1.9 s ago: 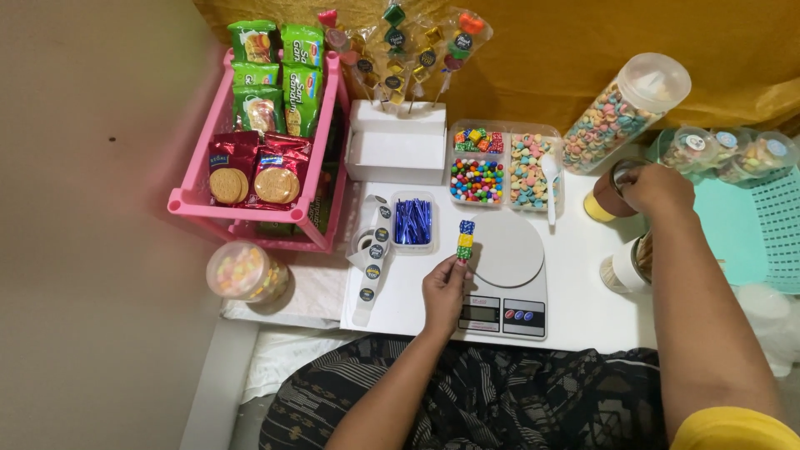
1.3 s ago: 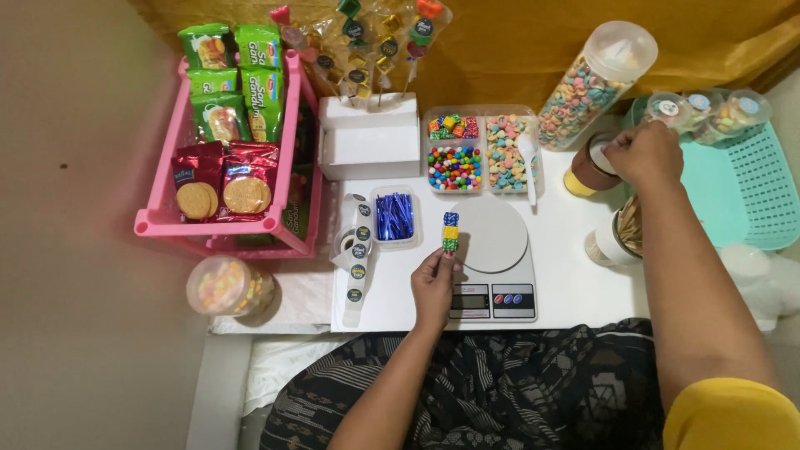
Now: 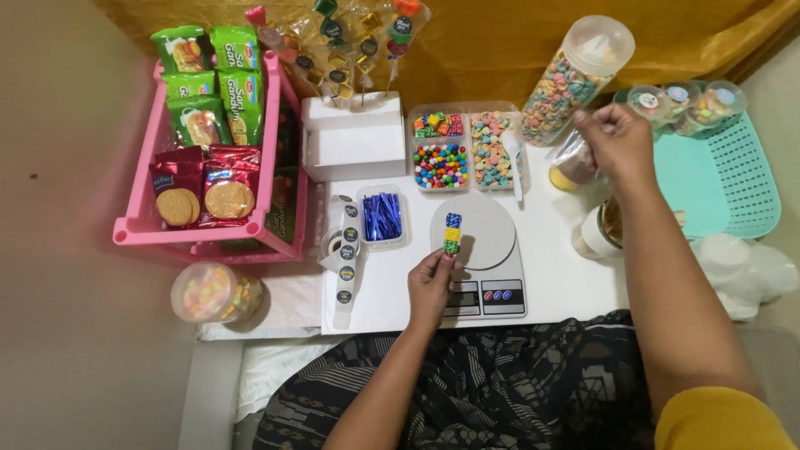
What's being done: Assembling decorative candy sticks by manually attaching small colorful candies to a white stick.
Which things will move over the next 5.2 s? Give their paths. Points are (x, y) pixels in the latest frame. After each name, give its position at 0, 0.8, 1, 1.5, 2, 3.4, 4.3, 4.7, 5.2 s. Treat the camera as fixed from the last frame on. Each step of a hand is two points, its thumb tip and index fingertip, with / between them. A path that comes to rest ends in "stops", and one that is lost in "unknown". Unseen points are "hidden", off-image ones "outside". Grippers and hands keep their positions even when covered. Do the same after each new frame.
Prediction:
skewer with blue, yellow and green dice candies: (451, 240) (444, 233) (432, 230) (440, 232) (449, 235) (452, 238) (453, 236) (439, 231) (442, 233)
small clear plastic bag: (576, 151) (460, 228) (449, 220) (457, 230) (466, 230) (471, 230) (471, 235) (464, 233) (471, 230)
left hand: (449, 257)/(454, 248) (440, 248)/(445, 244) (429, 245)/(435, 242) (436, 248)/(441, 244) (442, 251)/(447, 249) (445, 253)/(449, 250) (445, 252)/(450, 250) (433, 247)/(439, 244) (440, 249)/(445, 245)
right hand: (580, 116)/(593, 129) (460, 198)/(454, 198) (453, 243)/(453, 195) (455, 241)/(454, 212) (471, 215)/(469, 215) (471, 224)/(491, 187) (470, 219)/(487, 193) (462, 228)/(492, 189) (462, 228)/(493, 188)

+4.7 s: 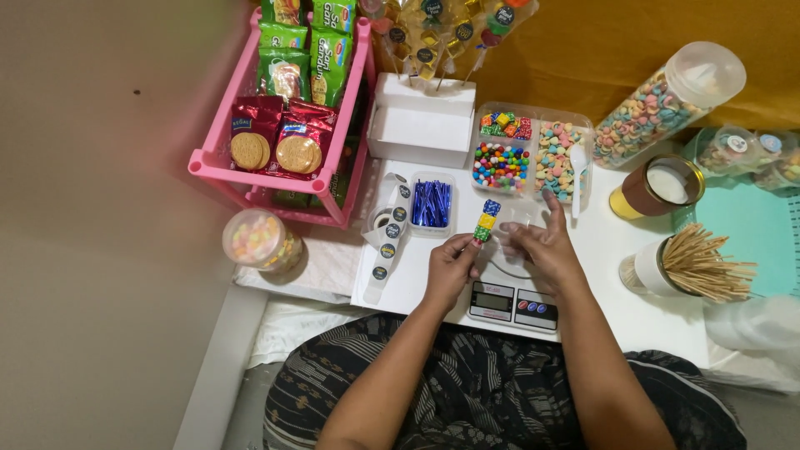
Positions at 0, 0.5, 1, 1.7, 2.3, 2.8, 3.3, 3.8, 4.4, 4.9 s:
skewer with blue, yellow and green dice candies: (485, 228) (488, 230) (494, 233) (507, 245) stops
small clear plastic bag: (510, 234) (519, 232) (538, 219) (543, 207) (542, 209) (543, 203) (546, 199) (539, 202) (536, 197) (523, 207)
left hand: (477, 242)/(482, 240) (483, 245)/(488, 242) (487, 247)/(491, 242) (498, 259)/(501, 254) stops
right hand: (511, 228)/(548, 195) (511, 228)/(549, 194) (531, 214)/(564, 190) (539, 202)/(559, 188) (544, 194)/(564, 183) (546, 195)/(562, 186) (552, 198)/(574, 176) (544, 203)/(569, 175) (547, 203)/(552, 178) (516, 223)/(536, 186)

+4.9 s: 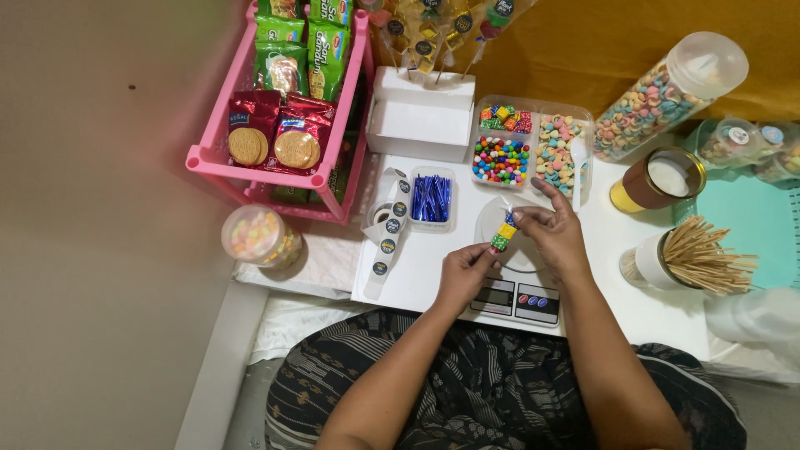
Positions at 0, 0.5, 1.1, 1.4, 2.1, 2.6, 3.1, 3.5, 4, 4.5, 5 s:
skewer with blue, yellow and green dice candies: (502, 238) (500, 234) (500, 235) (499, 233) (505, 224) (507, 221) (500, 209) (503, 211) (512, 212) (510, 211) (484, 242)
small clear plastic bag: (521, 201) (516, 199) (517, 198) (517, 200) (517, 196) (517, 195) (507, 186) (509, 191) (518, 196) (517, 196) (477, 219)
left hand: (496, 253)/(501, 248) (493, 252)/(496, 246) (492, 251)/(497, 247) (493, 250)/(499, 250) (496, 250)/(502, 248) (493, 249)/(497, 247) (487, 245)/(489, 241) (489, 247)/(492, 243) (495, 256)/(501, 252) (498, 259)/(498, 254) (480, 233)/(473, 223)
right hand: (514, 218)/(535, 181) (502, 224)/(529, 184) (518, 212)/(550, 178) (506, 222)/(545, 179) (506, 219)/(548, 180) (502, 224)/(510, 207) (495, 216)/(501, 205) (507, 204)/(507, 199) (512, 206)/(517, 198) (507, 214)/(511, 208) (479, 253)/(480, 243)

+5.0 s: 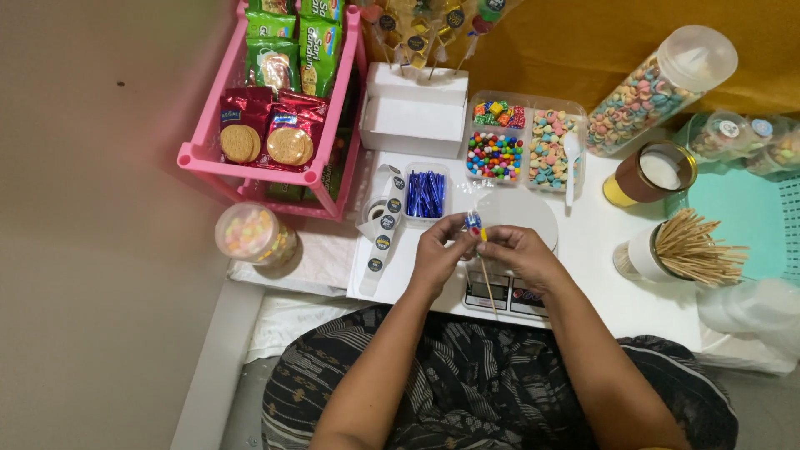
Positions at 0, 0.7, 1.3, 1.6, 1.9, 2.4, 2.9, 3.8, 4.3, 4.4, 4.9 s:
skewer with blue, yellow and green dice candies: (480, 239) (476, 237) (447, 225) (441, 222) (436, 209) (432, 202) (436, 201) (435, 206) (441, 211) (443, 211) (448, 216)
small clear plastic bag: (474, 216) (463, 219) (433, 207) (428, 202) (430, 202) (433, 206) (436, 208) (438, 211) (443, 213) stops
left hand: (476, 230)/(470, 220) (468, 224)/(467, 217) (432, 211)/(433, 209) (429, 208)/(428, 206) (438, 211)/(436, 213) (442, 211)/(435, 205) (451, 219)/(439, 209) (452, 221)/(447, 216) (456, 220)/(455, 218) (457, 223)/(455, 221) (459, 230)/(457, 229)
right hand: (475, 250)/(476, 240) (471, 244)/(476, 236) (478, 256)/(478, 244) (483, 271)/(480, 271) (477, 261)/(473, 262) (475, 251)/(471, 253) (475, 250)/(469, 254) (478, 253)/(471, 255) (479, 254)/(473, 255) (477, 255)/(471, 256) (472, 249)/(479, 221)

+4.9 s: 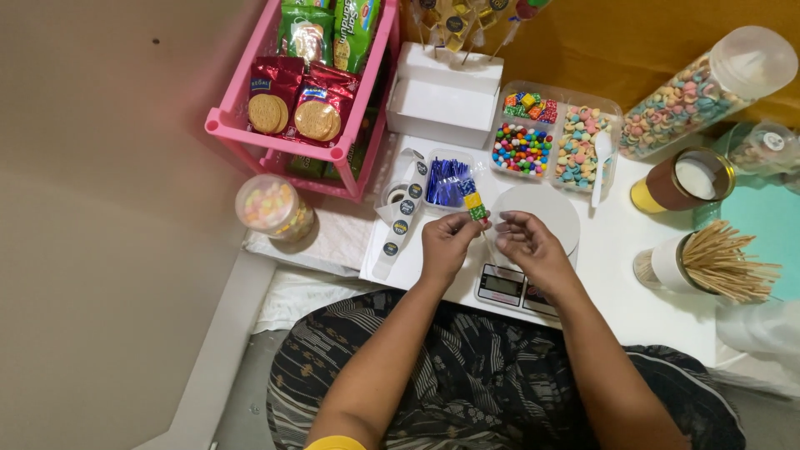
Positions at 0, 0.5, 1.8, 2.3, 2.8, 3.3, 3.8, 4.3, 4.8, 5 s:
skewer with blue, yellow and green dice candies: (475, 207) (484, 214) (488, 224) (487, 224) (489, 229) (498, 234) stops
small clear plastic bag: (475, 205) (484, 215) (488, 239) (487, 238) (491, 241) (501, 245) (503, 243) (502, 240) stops
left hand: (485, 223)/(483, 221) (489, 233)/(488, 235) (494, 246)/(491, 238) (493, 245)/(490, 241) (497, 250)/(492, 244) (501, 256)/(499, 247) (502, 258)/(502, 249) (504, 254)/(504, 251) (503, 252)/(502, 245) (500, 250)/(499, 243)
right hand: (497, 243)/(505, 215) (499, 245)/(499, 237) (501, 297)/(504, 272) (505, 292)/(519, 266) (504, 297)/(516, 270) (532, 279)/(518, 257) (506, 277)/(516, 265) (516, 275)/(530, 262) (507, 273)/(516, 259) (513, 272)/(514, 258)

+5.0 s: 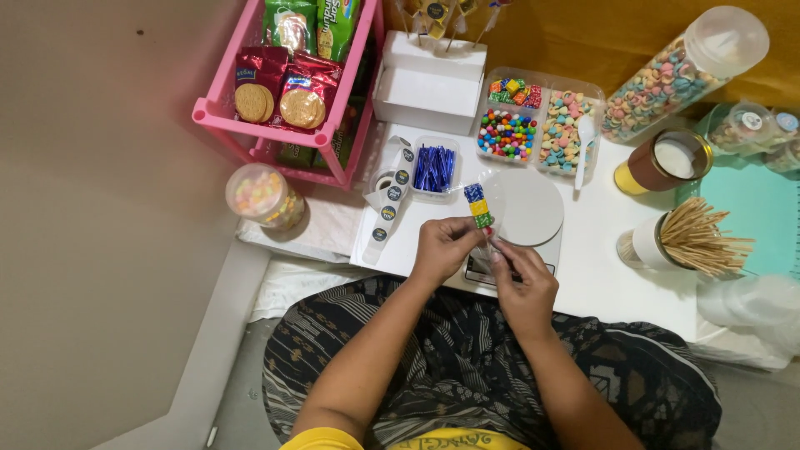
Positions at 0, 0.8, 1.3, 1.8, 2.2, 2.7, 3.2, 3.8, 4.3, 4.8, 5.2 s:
left hand: (483, 233)/(483, 226) (484, 234)/(485, 238) (487, 237)/(483, 249) (486, 236)/(485, 247) (481, 230)/(483, 238) (489, 236)/(488, 244) (493, 242)/(492, 242) stops
right hand: (495, 253)/(495, 239) (501, 255)/(499, 243) (499, 254)/(504, 244) (503, 251)/(497, 247) (479, 260)/(495, 244) (492, 254)/(519, 234) (522, 244)/(522, 236) (495, 257)/(502, 247) (504, 252)/(499, 251) (489, 264)/(500, 257) (499, 254)/(501, 254)

